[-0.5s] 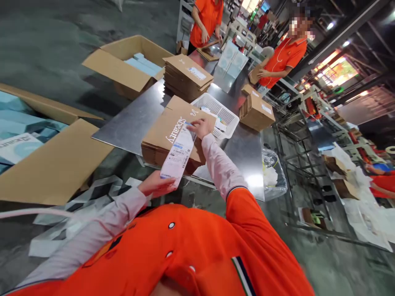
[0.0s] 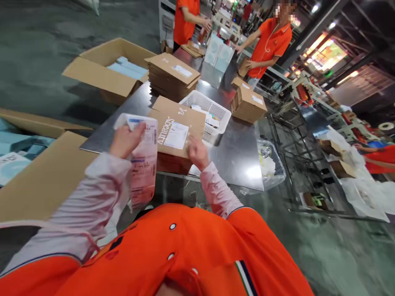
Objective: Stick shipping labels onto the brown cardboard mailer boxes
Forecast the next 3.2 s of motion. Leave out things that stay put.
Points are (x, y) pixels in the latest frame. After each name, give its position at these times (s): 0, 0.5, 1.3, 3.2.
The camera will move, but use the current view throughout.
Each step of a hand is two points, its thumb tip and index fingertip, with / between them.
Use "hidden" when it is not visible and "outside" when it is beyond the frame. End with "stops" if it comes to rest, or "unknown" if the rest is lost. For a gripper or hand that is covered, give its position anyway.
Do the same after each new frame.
strip of shipping labels: (142, 156) (151, 117) (170, 167) (181, 166)
flat brown cardboard mailer box: (176, 127) (216, 122) (220, 162) (220, 162)
left hand: (144, 127)/(141, 136) (161, 122)/(157, 120) (176, 158)/(171, 163) (183, 166)/(177, 160)
right hand: (183, 149)/(179, 143) (233, 152)/(239, 147) (175, 156)/(175, 154) (178, 164)/(177, 157)

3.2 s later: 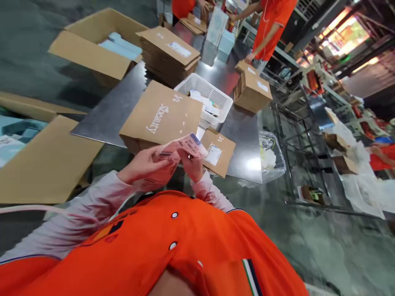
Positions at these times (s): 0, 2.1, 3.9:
strip of shipping labels: (173, 156) (168, 134) (143, 130)
flat brown cardboard mailer box: (162, 117) hidden (221, 153)
flat brown cardboard mailer box: hidden (151, 112) (176, 119)
left hand: (174, 156)/(169, 149) (172, 141)/(168, 137) (147, 120)/(144, 127)

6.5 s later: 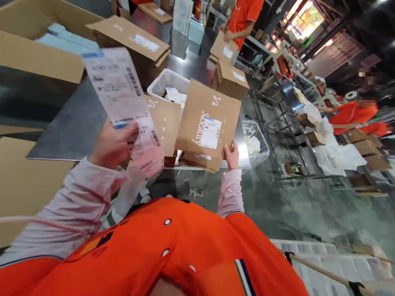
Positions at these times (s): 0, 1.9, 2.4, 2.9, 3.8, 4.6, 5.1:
strip of shipping labels: hidden hidden (156, 145) (148, 167) (137, 176) (142, 163) (110, 141)
flat brown cardboard mailer box: (209, 123) (205, 148) hidden hidden hidden hidden hidden
flat brown cardboard mailer box: (162, 122) hidden (208, 146) stops
flat brown cardboard mailer box: hidden hidden (132, 124) (132, 124) (132, 124) (132, 124) (144, 125)

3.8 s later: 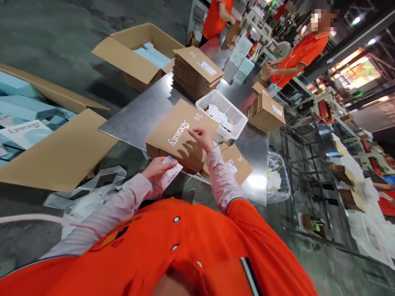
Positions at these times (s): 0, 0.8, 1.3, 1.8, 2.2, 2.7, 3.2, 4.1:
strip of shipping labels: (168, 173) (173, 163) (160, 137) (186, 120) (201, 157) (181, 165) (171, 165) (195, 139)
flat brown cardboard mailer box: (183, 132) (183, 132) (190, 133) (227, 136) (235, 166) (235, 166) (235, 166) hidden
flat brown cardboard mailer box: hidden hidden hidden (183, 131) (183, 131) (183, 131) (183, 131) (238, 152)
left hand: (181, 163)/(177, 162) (173, 177)/(173, 174) (165, 130)/(161, 134) (188, 123)/(185, 124) (200, 163)/(197, 158) (188, 152)/(182, 157) (169, 179)/(168, 178) (200, 144)/(196, 134)
right hand: (186, 133)/(185, 135) (190, 129)/(197, 123) (181, 159)/(178, 159) (240, 167)/(244, 165) (201, 165)/(203, 159) (186, 151)/(185, 149) (184, 129)/(193, 120) (239, 168)/(247, 165)

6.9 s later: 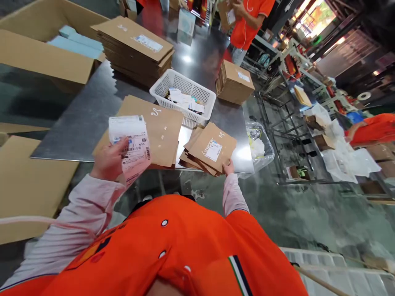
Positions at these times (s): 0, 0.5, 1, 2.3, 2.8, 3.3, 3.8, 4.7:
strip of shipping labels: (131, 146) (141, 154) hidden (128, 184) (131, 161) (134, 135) (132, 170) (141, 167)
flat brown cardboard mailer box: (150, 132) (150, 132) (150, 132) (150, 132) (177, 137) (206, 143) (201, 145) (201, 145)
left hand: (133, 137)/(135, 136) (141, 152)/(141, 154) unknown
right hand: (222, 162)/(226, 156) (204, 127)/(204, 126) (182, 117)/(180, 130) (147, 126)/(158, 113) unknown

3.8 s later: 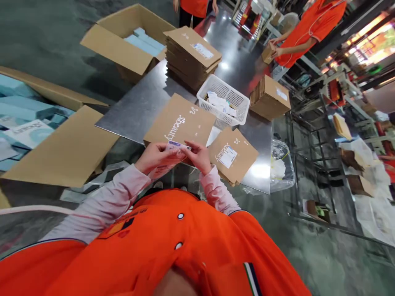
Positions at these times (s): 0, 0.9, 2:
strip of shipping labels: (168, 158) (171, 157) (192, 137)
flat brown cardboard mailer box: (181, 125) (181, 125) (234, 152)
left hand: (180, 150)/(177, 150) (172, 172)/(172, 168) (194, 145)/(189, 140)
right hand: (178, 150)/(179, 145) (185, 122)/(194, 115) (216, 159)/(221, 153)

